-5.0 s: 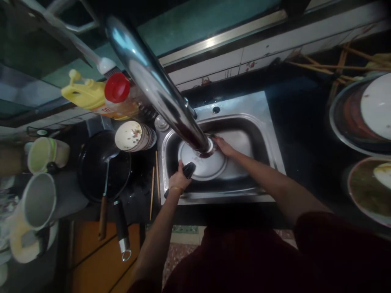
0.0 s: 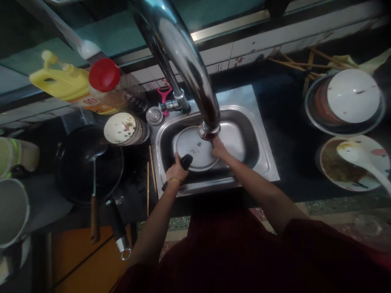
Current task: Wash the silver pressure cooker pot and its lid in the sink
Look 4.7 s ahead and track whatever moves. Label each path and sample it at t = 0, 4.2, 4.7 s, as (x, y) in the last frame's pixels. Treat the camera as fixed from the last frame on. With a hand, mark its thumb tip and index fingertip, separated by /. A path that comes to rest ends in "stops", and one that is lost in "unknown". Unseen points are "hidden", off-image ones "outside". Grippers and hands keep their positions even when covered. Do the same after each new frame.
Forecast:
silver pressure cooker lid with black handle: (196, 149) (202, 152) (204, 153)
left hand: (187, 170)/(175, 154) (191, 172)/(183, 156) (194, 172)/(185, 160)

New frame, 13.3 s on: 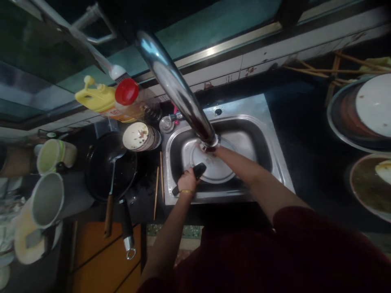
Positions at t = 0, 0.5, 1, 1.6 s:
left hand: (198, 179)/(190, 173) (199, 179)/(191, 172) (199, 179)/(192, 172) (198, 174)/(190, 165)

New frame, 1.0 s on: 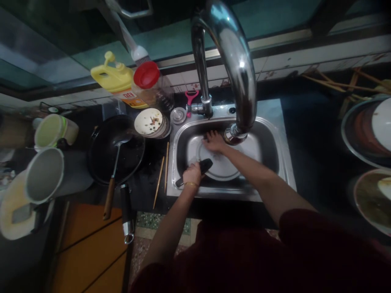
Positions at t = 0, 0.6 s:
right hand: (197, 147)/(200, 141) (222, 168)/(211, 161)

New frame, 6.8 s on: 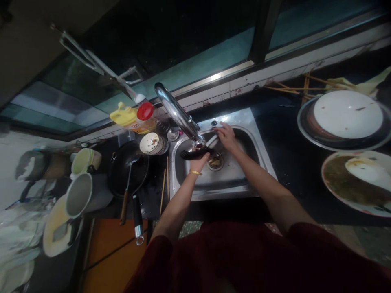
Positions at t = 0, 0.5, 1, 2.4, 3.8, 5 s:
silver pressure cooker lid with black handle: (213, 139) (214, 139) (218, 157) (208, 156) (213, 156) (213, 157)
left hand: (209, 153)/(202, 146) (204, 150)/(200, 146) (200, 156)/(197, 154) (200, 153)/(194, 151) (207, 154)/(200, 151) (205, 153)/(198, 150)
right hand: (212, 137)/(207, 137) (213, 142)/(211, 140) (207, 151)/(206, 152) (212, 151)/(204, 148) (215, 152)/(207, 149) (215, 149)/(211, 149)

